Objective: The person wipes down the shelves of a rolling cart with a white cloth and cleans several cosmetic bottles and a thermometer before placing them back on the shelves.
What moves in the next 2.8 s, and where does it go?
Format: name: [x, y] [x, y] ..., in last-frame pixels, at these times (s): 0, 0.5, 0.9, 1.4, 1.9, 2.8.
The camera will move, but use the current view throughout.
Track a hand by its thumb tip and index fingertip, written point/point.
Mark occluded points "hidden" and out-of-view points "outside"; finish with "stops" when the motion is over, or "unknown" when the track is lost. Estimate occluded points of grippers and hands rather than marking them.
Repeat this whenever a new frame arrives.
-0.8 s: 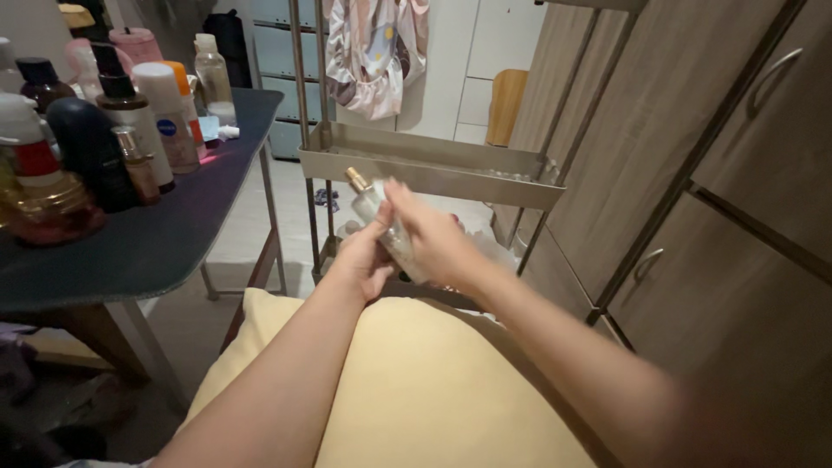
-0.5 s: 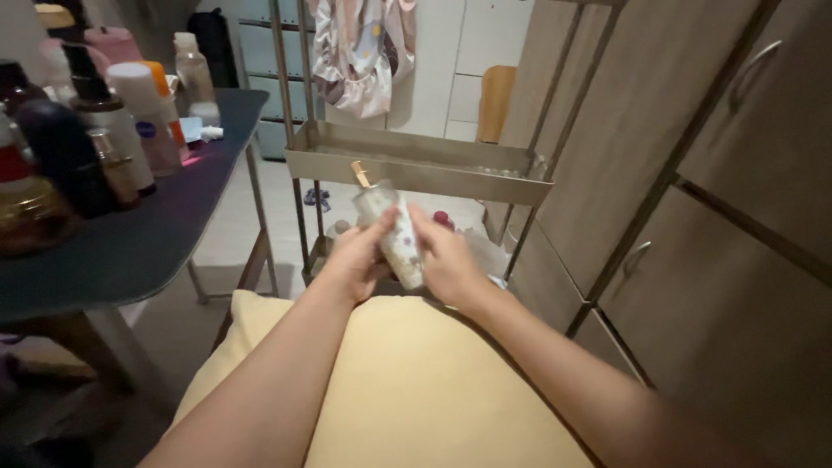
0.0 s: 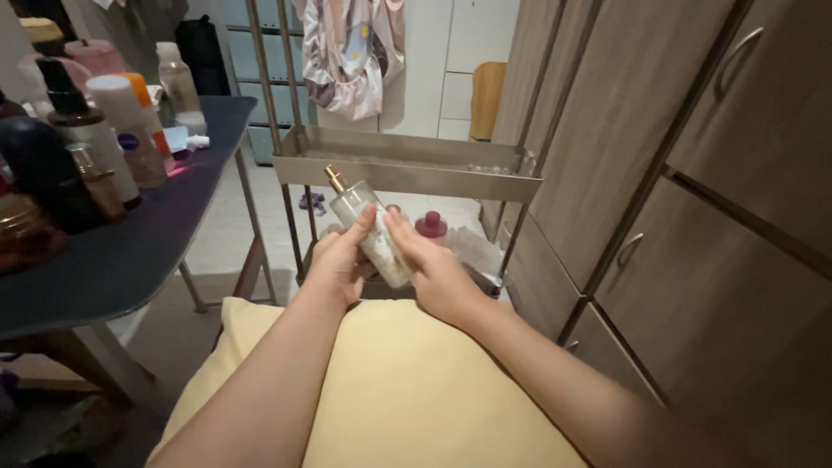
clear spray bottle with gold nozzle: [370, 234] [396, 243] [397, 247] [387, 241] [372, 236] [382, 233]
white cloth: [386, 233] [404, 220] [410, 212] [406, 221] [373, 208] [401, 213]
round white bottle cap: hidden hidden hidden [348, 221] [331, 215] [340, 204]
left hand: [369, 210]/[374, 218] [402, 227]/[401, 231] [408, 236]/[401, 232] [403, 249]/[374, 229] [392, 245]/[364, 223] [401, 242]/[372, 212]
right hand: [408, 254]/[389, 213] [413, 220]/[399, 186] [415, 208]/[398, 198] [412, 228]/[396, 207] [398, 246]/[367, 207] [428, 253]/[391, 207]

